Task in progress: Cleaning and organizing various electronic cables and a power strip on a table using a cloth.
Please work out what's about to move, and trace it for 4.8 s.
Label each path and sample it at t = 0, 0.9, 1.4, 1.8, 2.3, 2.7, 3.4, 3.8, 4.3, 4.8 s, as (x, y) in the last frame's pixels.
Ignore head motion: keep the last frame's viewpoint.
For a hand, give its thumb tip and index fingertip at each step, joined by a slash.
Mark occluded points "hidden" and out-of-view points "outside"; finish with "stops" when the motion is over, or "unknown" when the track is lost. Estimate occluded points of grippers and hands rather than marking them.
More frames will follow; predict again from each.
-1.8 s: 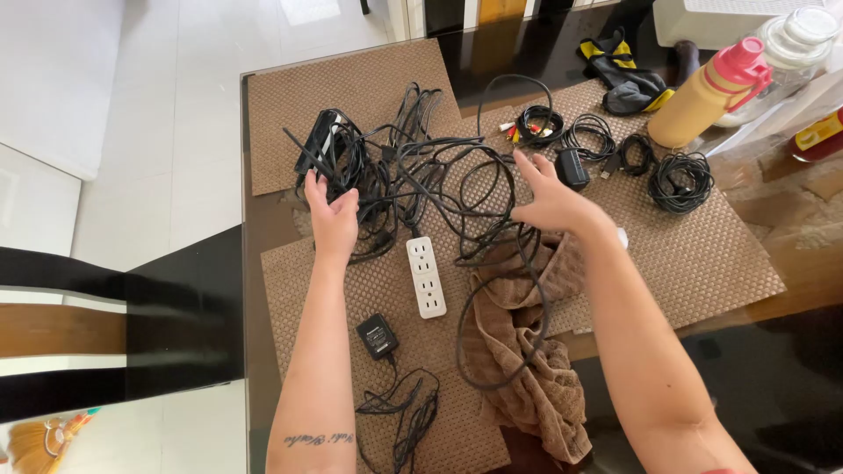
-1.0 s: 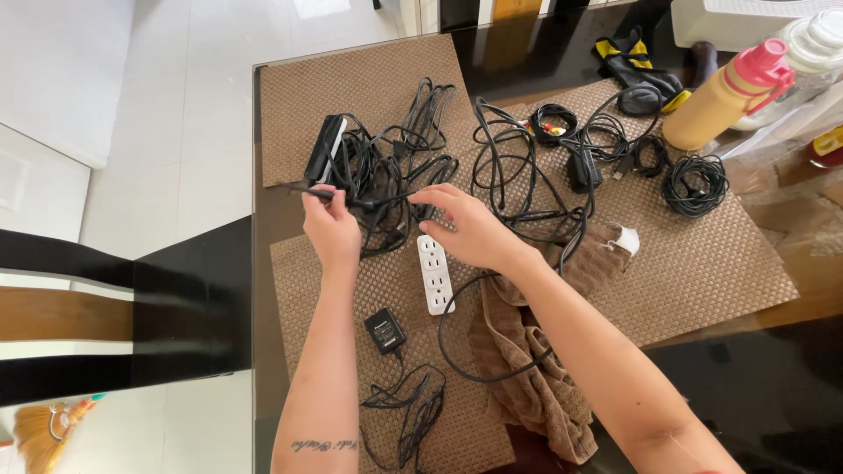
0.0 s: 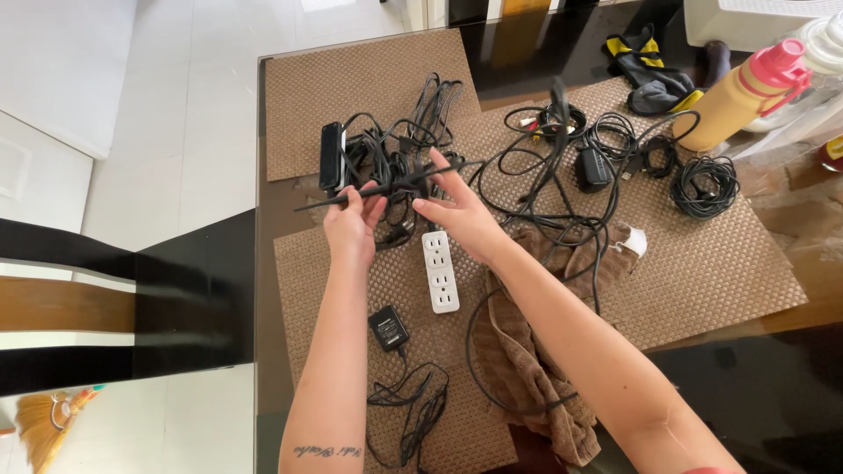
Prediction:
black antenna with round base and cable: (395, 187) (527, 168) (522, 208) (523, 213) (518, 211) (498, 210) (461, 224) (457, 228) (442, 232) (441, 233)
white power strip: (440, 271) (440, 271) (448, 271) (430, 230) (421, 212) stops
brown towel: (531, 342) (531, 342) (531, 342) (531, 342) (531, 342) (531, 342) (531, 342) (531, 342) (539, 331) (512, 301)
left hand: (350, 190)/(353, 185) (378, 197)/(347, 181) (453, 338)/(459, 243) (444, 279)/(446, 224) (447, 247)/(440, 222) (479, 219)/(457, 184) (462, 204)/(461, 208) (454, 209)/(456, 216) (439, 213)/(441, 222) (442, 220)/(441, 221)
right hand: (420, 205)/(437, 151) (544, 142)/(518, 141) (532, 189)/(506, 195) (535, 195)/(508, 199) (536, 192)/(509, 200) (515, 196)/(492, 197) (514, 213)/(502, 205) (507, 260)/(480, 274) (490, 262)/(488, 254) (485, 177)/(486, 170)

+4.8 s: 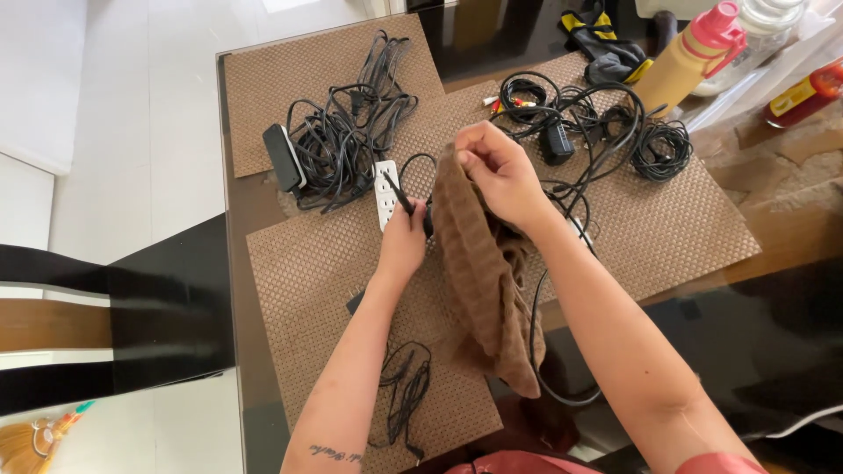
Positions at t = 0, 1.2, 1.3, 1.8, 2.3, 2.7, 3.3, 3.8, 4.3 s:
black antenna with round base and cable: (421, 217) (447, 231) (447, 231) hidden hidden hidden hidden hidden (414, 192)
white power strip: (387, 195) (387, 195) (374, 200) (348, 200) stops
brown towel: (487, 270) (478, 264) (480, 258) (469, 274) (467, 281) (463, 280) stops
left hand: (421, 205)/(420, 206) (442, 255)/(431, 212) (421, 251)/(420, 213) (423, 218)/(425, 193) (428, 202)/(416, 171) (421, 199)/(416, 183) (410, 192)/(416, 181) (414, 198)/(415, 188) (420, 224)/(402, 193)
right hand: (459, 157)/(459, 149) (472, 148)/(466, 129) (483, 142)/(477, 122) (430, 192)/(426, 161) (413, 185)/(408, 173) (413, 183)/(412, 161) (396, 186)/(398, 157) (393, 183)/(396, 162) (396, 191)/(398, 173)

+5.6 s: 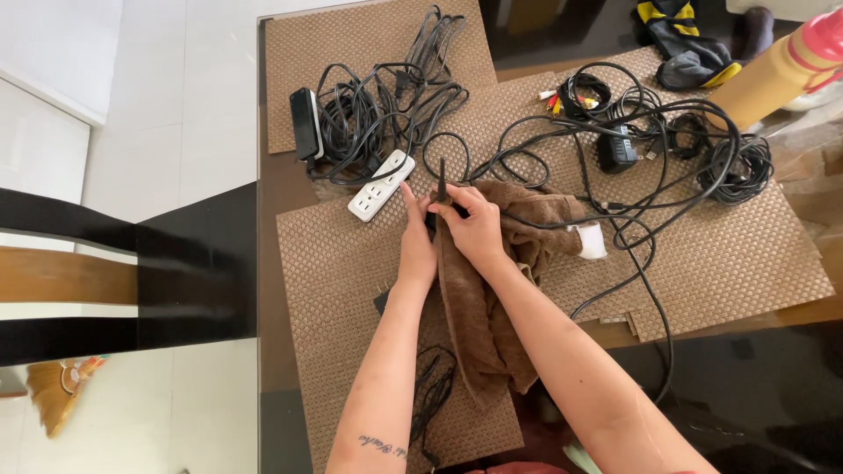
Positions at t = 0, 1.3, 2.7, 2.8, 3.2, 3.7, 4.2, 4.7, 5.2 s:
brown towel: (490, 287) (509, 293) (504, 292) (502, 292) stops
right hand: (436, 205)/(442, 184) (459, 236)/(456, 205) (460, 213)/(462, 209) (458, 212)/(460, 209) (455, 200)/(455, 192) (454, 206)/(455, 198) (454, 194)/(454, 190) (454, 193)/(453, 190) (457, 203)/(459, 199)

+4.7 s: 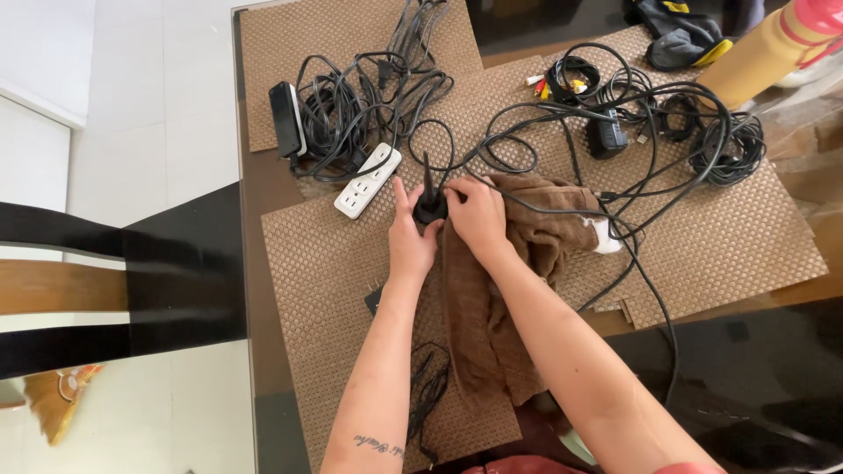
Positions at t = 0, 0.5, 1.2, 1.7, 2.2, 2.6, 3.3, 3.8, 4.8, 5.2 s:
brown towel: (494, 283) (495, 285) (495, 286) (501, 279) (501, 280) (503, 283) stops
left hand: (440, 222)/(392, 176) (439, 221)/(391, 177) (435, 218)/(397, 169) (442, 227)/(402, 173) (445, 227)/(401, 174) (444, 223)/(399, 175) (447, 222)/(401, 174) (438, 224)/(406, 170) (445, 216)/(409, 177) (444, 217)/(412, 180)
right hand: (449, 188)/(448, 185) (452, 198)/(454, 194) (445, 213)/(445, 206) (452, 188)/(451, 180) (453, 195)/(452, 188) (454, 209)/(451, 202) (457, 209)/(453, 202) (460, 201)/(459, 194) (460, 208)/(460, 200) (462, 186)/(463, 181)

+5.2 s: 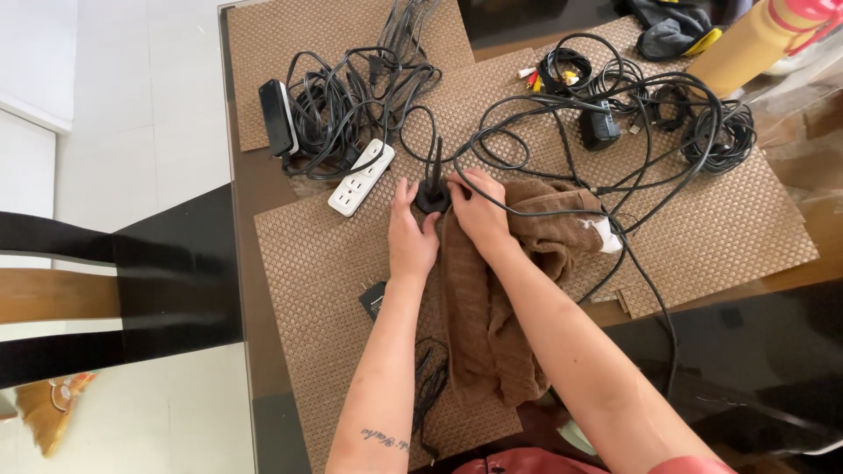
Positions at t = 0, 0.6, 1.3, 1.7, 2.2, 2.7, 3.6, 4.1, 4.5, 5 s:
black antenna with round base and cable: (433, 194) (431, 198) (430, 193) (420, 189) stops
brown towel: (498, 284) (504, 288) (499, 284) (495, 277) (496, 282) (495, 276) (490, 264) (492, 276) (488, 267) (487, 275)
left hand: (435, 214)/(403, 177) (433, 203)/(428, 188) (431, 215)/(419, 185) (423, 210)/(408, 181) (425, 209)/(407, 182) (424, 214)/(409, 181) (422, 213)/(406, 180) (424, 210)/(406, 180) (422, 211)/(399, 179) (426, 209)/(387, 172)
right hand: (452, 183)/(453, 178) (454, 198)/(455, 191) (452, 188)/(452, 182) (433, 174)/(434, 167) (442, 195)/(440, 189) (436, 174)/(433, 170) (427, 169)/(412, 165) (438, 185)/(435, 180) (421, 173)/(411, 170) (435, 179)/(431, 172)

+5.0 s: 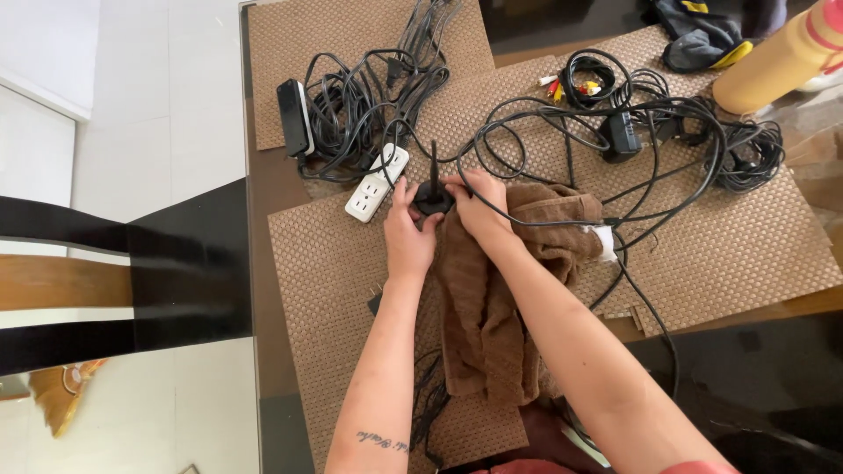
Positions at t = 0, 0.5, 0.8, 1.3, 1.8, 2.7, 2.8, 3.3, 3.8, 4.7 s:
black antenna with round base and cable: (432, 196) (436, 194) (439, 199) (437, 196) (441, 199) (439, 197) (438, 197) (433, 196) (409, 175) (415, 169)
brown towel: (501, 286) (506, 296) (505, 299) (507, 298) (510, 300) (509, 303) (508, 301) (511, 302) (505, 285) (510, 294)
left hand: (440, 216)/(403, 178) (427, 213)/(423, 184) (439, 217)/(428, 194) (441, 215)/(425, 198) (443, 229)/(434, 202) (435, 199)/(431, 214) (440, 201)/(427, 205) (430, 182)/(428, 183) (381, 156)/(429, 144) (388, 148)/(428, 132)
right hand: (451, 186)/(448, 178) (454, 209)/(451, 203) (459, 196)/(460, 190) (454, 212)/(454, 205) (458, 204)/(460, 197) (443, 223)/(442, 218) (443, 230)/(442, 225) (440, 239)/(438, 229) (444, 170)/(452, 160) (445, 181)/(443, 170)

